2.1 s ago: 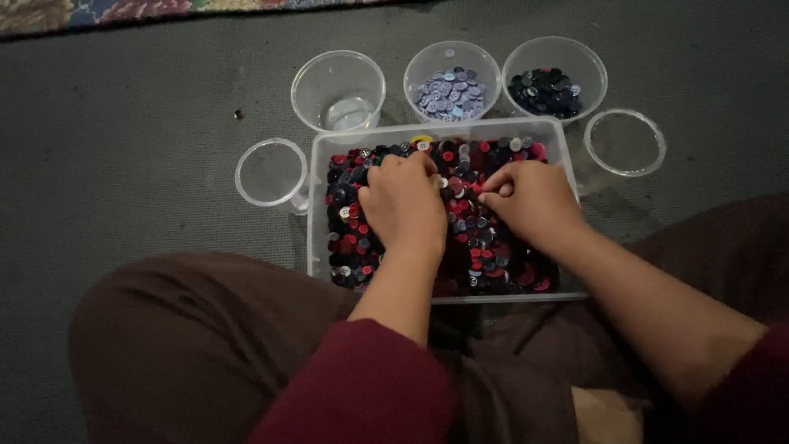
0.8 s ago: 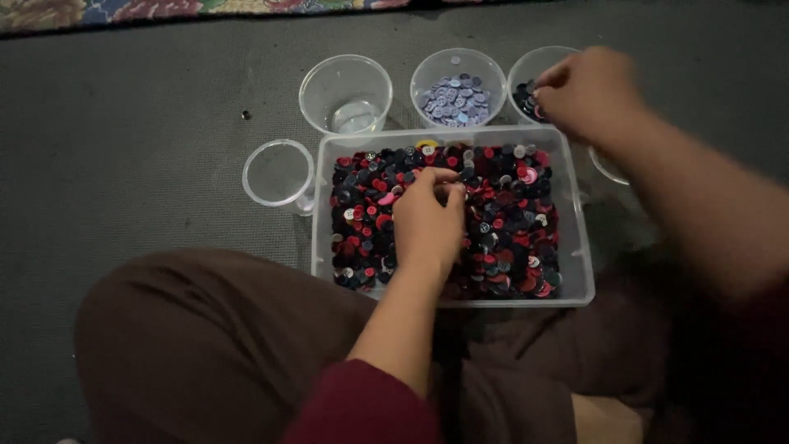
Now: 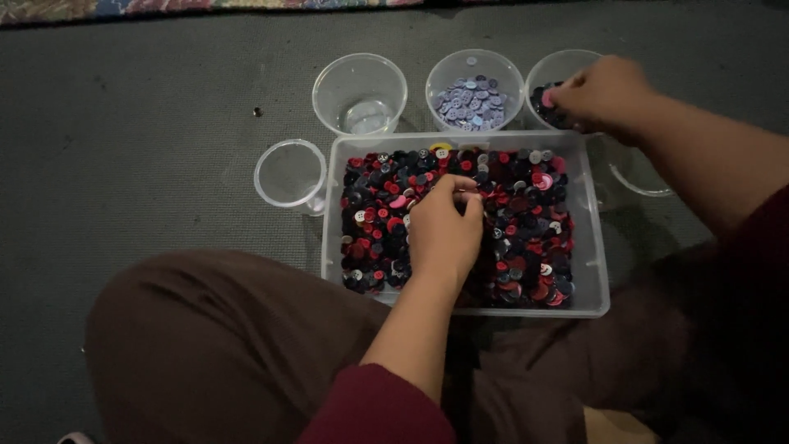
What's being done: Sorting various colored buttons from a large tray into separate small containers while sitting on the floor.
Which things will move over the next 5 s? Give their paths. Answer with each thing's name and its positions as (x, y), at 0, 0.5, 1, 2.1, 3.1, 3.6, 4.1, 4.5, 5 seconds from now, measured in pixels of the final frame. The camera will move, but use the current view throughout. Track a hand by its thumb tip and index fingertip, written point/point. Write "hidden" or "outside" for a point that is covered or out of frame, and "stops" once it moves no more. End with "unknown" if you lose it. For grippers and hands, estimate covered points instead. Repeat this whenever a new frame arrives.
large pink button: (550, 97) (556, 80) (480, 196) stops
left hand: (471, 203)/(473, 191) (474, 209)/(474, 198) (463, 267)/(435, 231) (451, 251)/(444, 247) (389, 190)/(380, 177) (381, 184)/(376, 173) (391, 196)/(388, 193) (399, 200)/(398, 201) (427, 202)/(427, 188)
right hand: (553, 100)/(566, 103) (563, 86)/(565, 93) (500, 262)/(506, 221) (484, 224)/(458, 222) (501, 219)/(485, 213) (459, 221)/(458, 206) (482, 231)/(484, 222) (459, 210)/(457, 199) (513, 215)/(510, 205)

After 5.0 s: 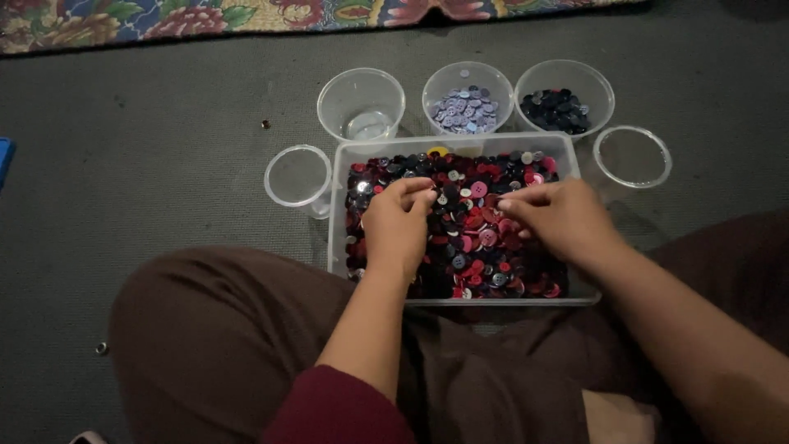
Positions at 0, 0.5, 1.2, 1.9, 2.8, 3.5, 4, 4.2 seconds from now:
left hand: (430, 198)/(430, 187) (439, 201)/(440, 197) (511, 171)/(508, 174) (490, 196)/(488, 195) (558, 102)/(534, 111) (440, 226)/(430, 220) (455, 254)/(445, 242) (467, 278)/(448, 258)
right hand: (511, 210)/(507, 202) (570, 130)/(562, 130) (559, 213)/(555, 202) (531, 194)/(536, 194) (554, 199)/(528, 201) (559, 135)/(559, 160) (519, 231)/(517, 224) (506, 282)/(504, 253)

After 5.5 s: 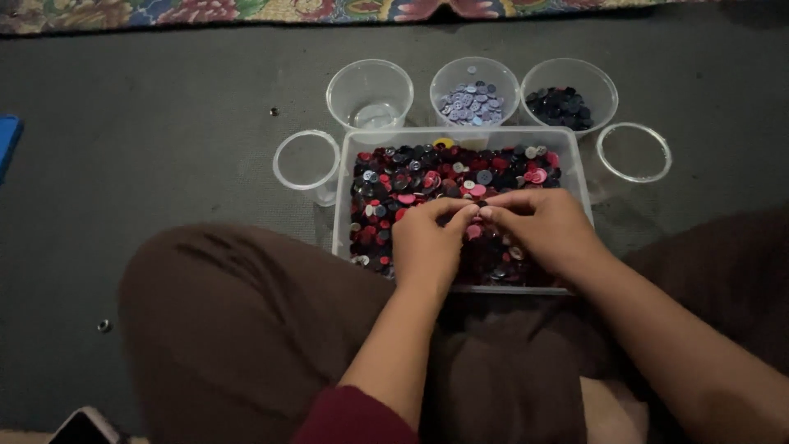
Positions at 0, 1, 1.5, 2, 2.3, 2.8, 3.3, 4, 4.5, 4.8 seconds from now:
left hand: (472, 213)/(472, 210) (481, 191)/(469, 198) (481, 191)/(471, 199) (481, 191)/(472, 200) (480, 190)/(471, 199) (467, 216)/(445, 188) (467, 206)/(462, 206) (455, 207)/(453, 201) (456, 215)/(457, 202) (456, 214)/(456, 206)
right hand: (491, 219)/(487, 210) (563, 115)/(568, 115) (570, 101)/(553, 98) (567, 116)/(549, 117) (567, 118)/(549, 118) (522, 178)/(496, 173) (505, 208)/(507, 199) (480, 214)/(478, 198) (512, 178)/(511, 177) (561, 111)/(562, 104)

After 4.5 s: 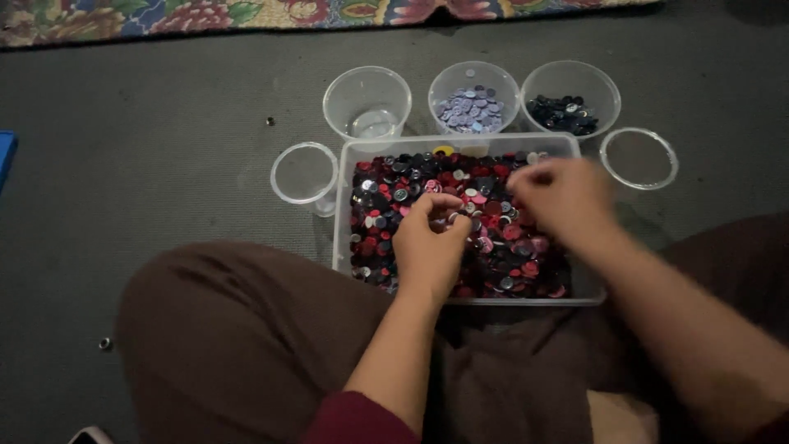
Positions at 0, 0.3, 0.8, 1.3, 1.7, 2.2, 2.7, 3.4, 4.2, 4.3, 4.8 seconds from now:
left hand: (462, 223)/(462, 210) (461, 223)/(462, 214) (453, 213)/(449, 201) (487, 207)/(485, 200) (540, 113)/(516, 99) (472, 244)/(462, 224) (472, 254)/(460, 241) (459, 246)/(445, 233) (474, 271)/(473, 259) (473, 267)/(467, 253) (482, 254)/(483, 243)
right hand: (517, 184)/(517, 183) (567, 116)/(569, 109) (482, 242)/(477, 233) (513, 227)/(516, 222) (541, 197)/(538, 201) (518, 186)/(524, 177) (507, 248)/(503, 231) (534, 253)/(534, 237) (495, 250)/(493, 234) (495, 252)/(492, 238) (499, 256)/(490, 234)

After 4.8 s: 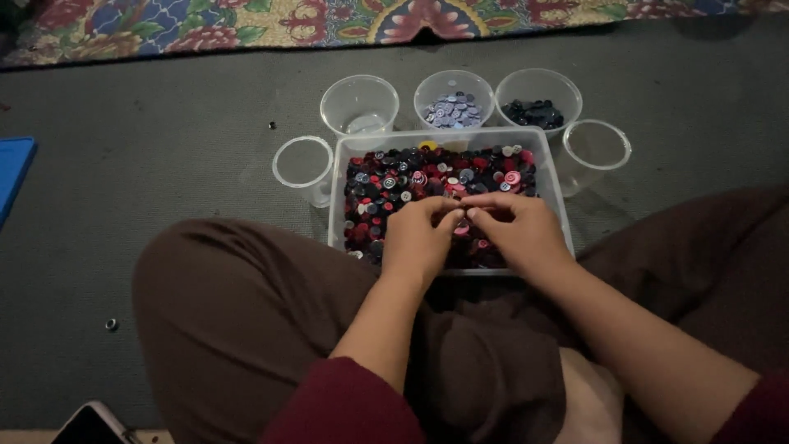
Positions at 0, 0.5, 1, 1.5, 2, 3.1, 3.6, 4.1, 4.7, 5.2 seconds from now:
left hand: (457, 217)/(459, 210) (423, 192)/(425, 188) (339, 159)/(320, 151) (430, 250)/(436, 241) (419, 219)/(422, 215) (431, 201)/(430, 193) (375, 162)/(374, 156) (373, 161)/(367, 145) (398, 172)/(392, 165) (407, 182)/(403, 176)
right hand: (472, 219)/(464, 202) (481, 230)/(477, 205) (483, 230)/(478, 209) (479, 238)/(478, 232) (475, 251)/(470, 223) (439, 208)/(441, 193) (479, 230)/(485, 200) (496, 218)/(489, 201) (520, 166)/(521, 165) (499, 189)/(496, 176)

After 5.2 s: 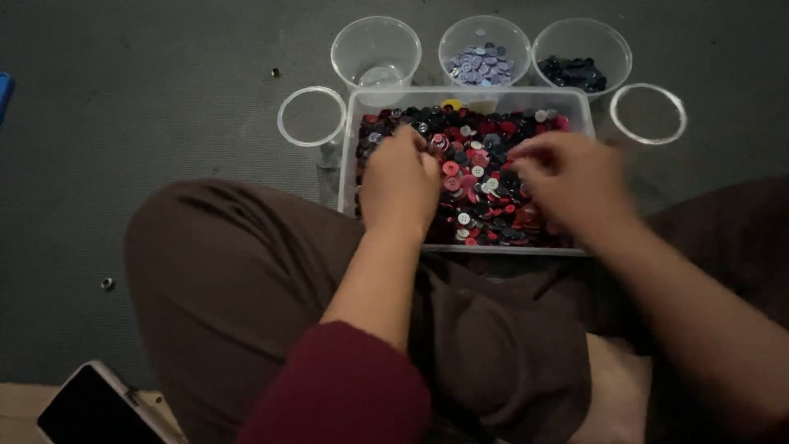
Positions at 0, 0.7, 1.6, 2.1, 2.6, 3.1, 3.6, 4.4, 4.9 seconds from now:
pink button: hidden hidden hidden (516, 195) (562, 146) hidden hidden hidden hidden
left hand: (424, 158)/(420, 150) (444, 191)/(442, 180) (417, 109)/(402, 100) (342, 123)/(327, 116) (475, 207)/(458, 196) (459, 199)/(457, 184) (430, 188)/(385, 166) (442, 168)/(442, 181) (414, 155)/(418, 151)
right hand: (528, 168)/(526, 154) (531, 182)/(534, 179) (518, 215)/(509, 209) (520, 208)/(517, 194) (578, 141)/(563, 132) (564, 154)/(557, 138) (484, 214)/(475, 188) (513, 186)/(517, 168) (499, 195)/(495, 181)

